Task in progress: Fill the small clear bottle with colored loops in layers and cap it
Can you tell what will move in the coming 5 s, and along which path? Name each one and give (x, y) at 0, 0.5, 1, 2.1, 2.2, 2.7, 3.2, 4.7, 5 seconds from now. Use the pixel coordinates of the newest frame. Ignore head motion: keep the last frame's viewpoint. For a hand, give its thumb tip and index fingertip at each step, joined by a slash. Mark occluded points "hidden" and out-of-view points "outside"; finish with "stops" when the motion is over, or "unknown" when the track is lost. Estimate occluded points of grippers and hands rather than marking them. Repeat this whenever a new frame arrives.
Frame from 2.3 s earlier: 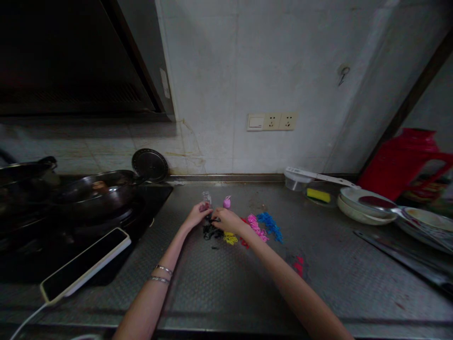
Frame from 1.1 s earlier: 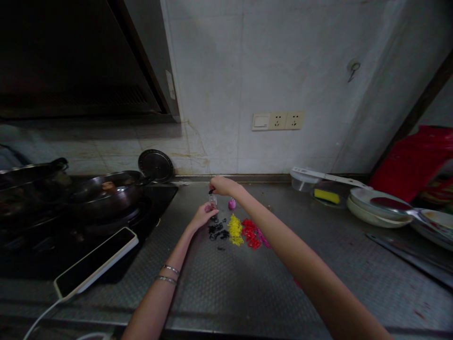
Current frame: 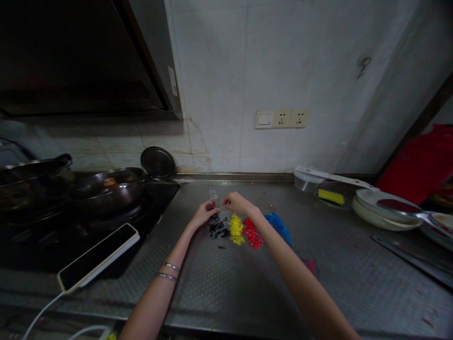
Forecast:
pinch of black loops: hidden hidden hidden hidden (223, 233) (223, 232) (224, 230) (213, 191) (214, 192)
right hand: (228, 205)/(222, 206) (230, 218)/(223, 218) (228, 218)/(221, 220) (224, 228)/(220, 226) (227, 230)/(222, 225) (227, 238)/(224, 228) (226, 237)/(226, 232) (218, 192)/(217, 191) (218, 192)/(213, 191)

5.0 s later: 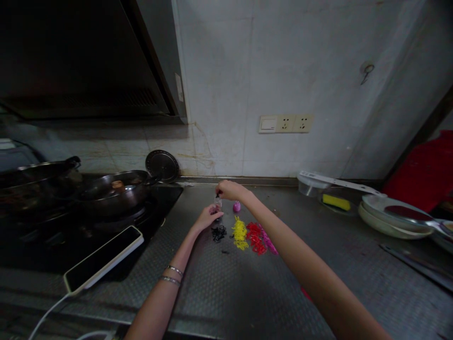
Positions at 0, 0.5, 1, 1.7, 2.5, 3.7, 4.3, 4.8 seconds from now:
pinch of black loops: hidden hidden (217, 232) (218, 231) (219, 230) (214, 229) (215, 192) (218, 195)
left hand: (224, 214)/(221, 209) (224, 214)/(222, 210) (223, 215)/(221, 208) (228, 238)/(228, 236) (220, 234)/(221, 236) (215, 232)/(216, 233) (213, 194)/(214, 194) (216, 194)/(218, 194)
right hand: (222, 195)/(217, 195) (221, 200)/(217, 192) (215, 207)/(217, 205) stops

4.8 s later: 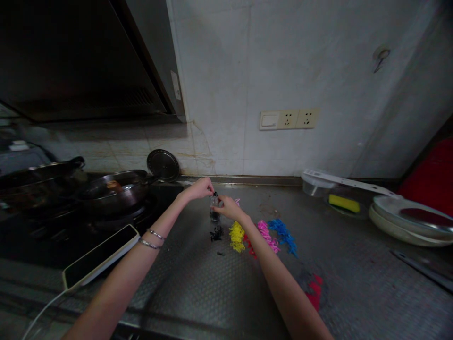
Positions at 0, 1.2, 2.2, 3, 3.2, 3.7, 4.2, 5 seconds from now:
pinch of black loops: hidden hidden (217, 232) (217, 232) (217, 232) (217, 232) (218, 231) (214, 212)
left hand: (212, 194)/(215, 194) (214, 194)/(216, 195) (214, 206)/(214, 190) (218, 213)/(218, 206) stops
right hand: (212, 208)/(216, 205) (213, 208)/(216, 204) (213, 208)/(215, 205) (221, 204)/(219, 195) (229, 200)/(223, 199) (215, 240)/(216, 226) (219, 235)/(219, 231) (216, 215)/(215, 215)

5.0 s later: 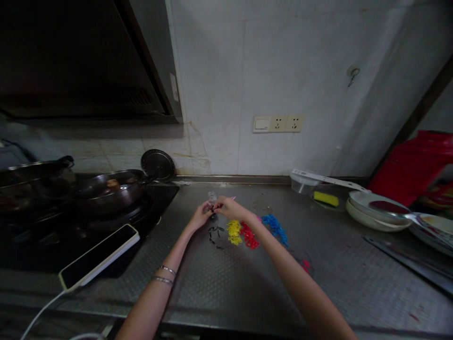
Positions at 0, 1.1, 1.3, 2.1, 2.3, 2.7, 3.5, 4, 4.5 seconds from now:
pinch of black loops: (213, 209) (210, 195) (211, 196) hidden hidden hidden hidden hidden hidden
single black loop: hidden hidden hidden hidden hidden (217, 212) (218, 208) (216, 189) (213, 192)
right hand: (215, 211)/(214, 211) (213, 194)/(210, 192) (212, 194)/(209, 193) (224, 209)/(217, 207) (222, 209)/(217, 208) (221, 207)/(215, 207) (220, 209)/(218, 211) (219, 190)/(216, 192) (213, 192)/(212, 192)

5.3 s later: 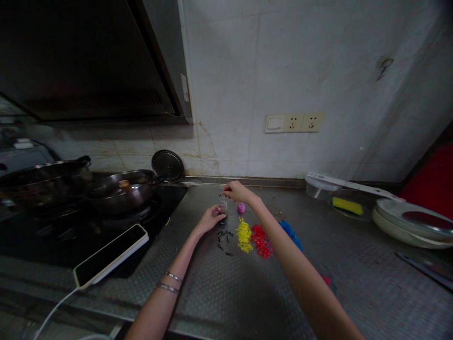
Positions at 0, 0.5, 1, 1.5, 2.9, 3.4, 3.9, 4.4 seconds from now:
small clear bottle: (223, 212) (218, 208) (211, 203) (212, 204) (223, 211) stops
left hand: (227, 216)/(225, 210) (222, 213)/(220, 205) (216, 208)/(214, 201) (216, 210)/(215, 203) (226, 216)/(224, 210) (226, 215)/(224, 208) (215, 214)/(213, 209) (219, 233)/(221, 233)
right hand: (223, 194)/(222, 197) (229, 195)/(225, 196) (222, 199)/(218, 196) (218, 199)/(216, 195) (224, 196)/(221, 196) (222, 200)/(220, 192) (221, 208)/(220, 195) (222, 208)/(220, 195)

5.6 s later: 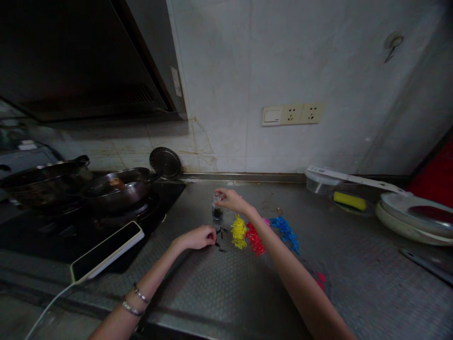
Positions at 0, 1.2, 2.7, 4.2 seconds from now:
few black loops: (216, 243) (223, 251) hidden hidden
left hand: (214, 243)/(216, 245) (222, 251)/(222, 252) (222, 209)/(222, 202) (221, 210)/(220, 207)
right hand: (216, 204)/(214, 193) (216, 204)/(213, 193) (216, 204)/(213, 192) (228, 229)/(218, 227)

